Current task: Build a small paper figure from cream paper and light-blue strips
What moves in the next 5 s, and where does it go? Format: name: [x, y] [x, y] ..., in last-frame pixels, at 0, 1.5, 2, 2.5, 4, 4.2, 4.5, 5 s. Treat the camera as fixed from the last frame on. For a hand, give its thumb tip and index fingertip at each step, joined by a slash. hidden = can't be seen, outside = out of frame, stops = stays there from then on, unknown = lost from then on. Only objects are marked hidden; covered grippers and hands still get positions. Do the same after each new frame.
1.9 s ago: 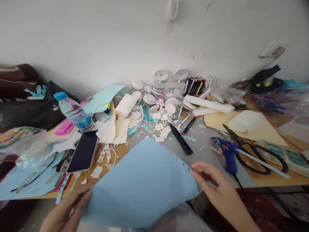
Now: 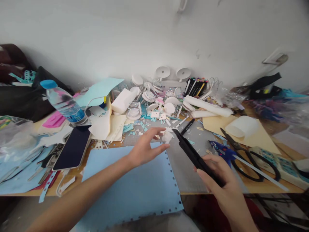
light-blue paper sheet: [131, 186] [131, 186] [131, 186] [135, 177] [123, 188] stops
black utility knife: [198, 160] hidden hidden hidden [147, 183] [176, 198] [200, 180] [174, 169]
left hand: [169, 146]/[167, 131] [166, 123]/[165, 118] [177, 108]/[176, 105] [159, 176]/[166, 165] [129, 158]/[137, 156] [165, 176]/[172, 181] [164, 174]/[162, 158] [162, 174]/[160, 155]

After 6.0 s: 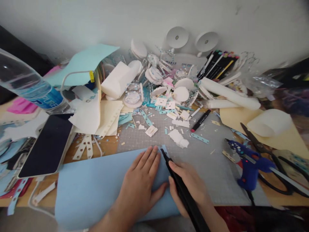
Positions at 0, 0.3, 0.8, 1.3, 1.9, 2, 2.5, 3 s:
light-blue paper sheet: [116, 188] [116, 188] [119, 190] [123, 173] [123, 175] [123, 175] [123, 175] [116, 191]
black utility knife: [184, 192] [188, 209] outside [204, 212] [205, 228] outside outside [208, 170]
left hand: [165, 182]/[162, 154] [165, 182]/[162, 155] [165, 177]/[165, 153] [163, 156]/[166, 141] [162, 156]/[168, 142] [162, 156]/[167, 142] [162, 159]/[166, 143] [152, 222]/[160, 176]
right hand: [172, 175]/[167, 163] [173, 187]/[169, 175] [186, 209]/[180, 195] [188, 187]/[184, 173] [184, 196]/[179, 182] [191, 210]/[184, 198] outside/[230, 222] [225, 187]/[207, 165]

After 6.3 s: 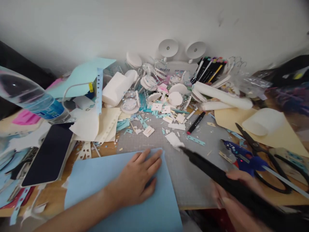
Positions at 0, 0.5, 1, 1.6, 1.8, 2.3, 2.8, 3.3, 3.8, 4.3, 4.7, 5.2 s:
light-blue paper sheet: [123, 193] [123, 193] [123, 193] [123, 193] [123, 193] [123, 193] [123, 193] [123, 193] [123, 193] [123, 193] [127, 189] [127, 188]
black utility knife: hidden [191, 171] [186, 172] [181, 173] [181, 174] [180, 175] [196, 191] [231, 200] outside [213, 175] [203, 153] [202, 160]
left hand: [152, 179]/[163, 162] [156, 178]/[163, 162] [159, 176]/[164, 159] [160, 175]/[164, 157] [160, 175]/[163, 157] [158, 175]/[163, 156] [157, 177]/[163, 156] [155, 170]/[159, 154] [158, 196]/[155, 198] [88, 104]/[101, 93] [130, 167]/[137, 153] [134, 162]/[135, 149]

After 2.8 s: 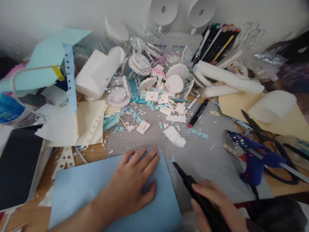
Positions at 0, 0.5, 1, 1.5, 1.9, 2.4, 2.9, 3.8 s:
light-blue paper sheet: [113, 195] [113, 195] [113, 195] [113, 195] [123, 193] [124, 190] [125, 188] [128, 198]
black utility knife: [202, 200] [250, 220] outside [222, 179] [206, 149] [205, 158] [218, 168] [220, 176]
left hand: [155, 181]/[161, 156] [151, 183]/[156, 162] outside [45, 102]/[65, 82] [122, 174]/[129, 157] [127, 166]/[128, 151] [127, 166]/[120, 153] [119, 174]/[114, 175]
right hand: [199, 194]/[197, 182] [220, 200]/[218, 183] outside unknown

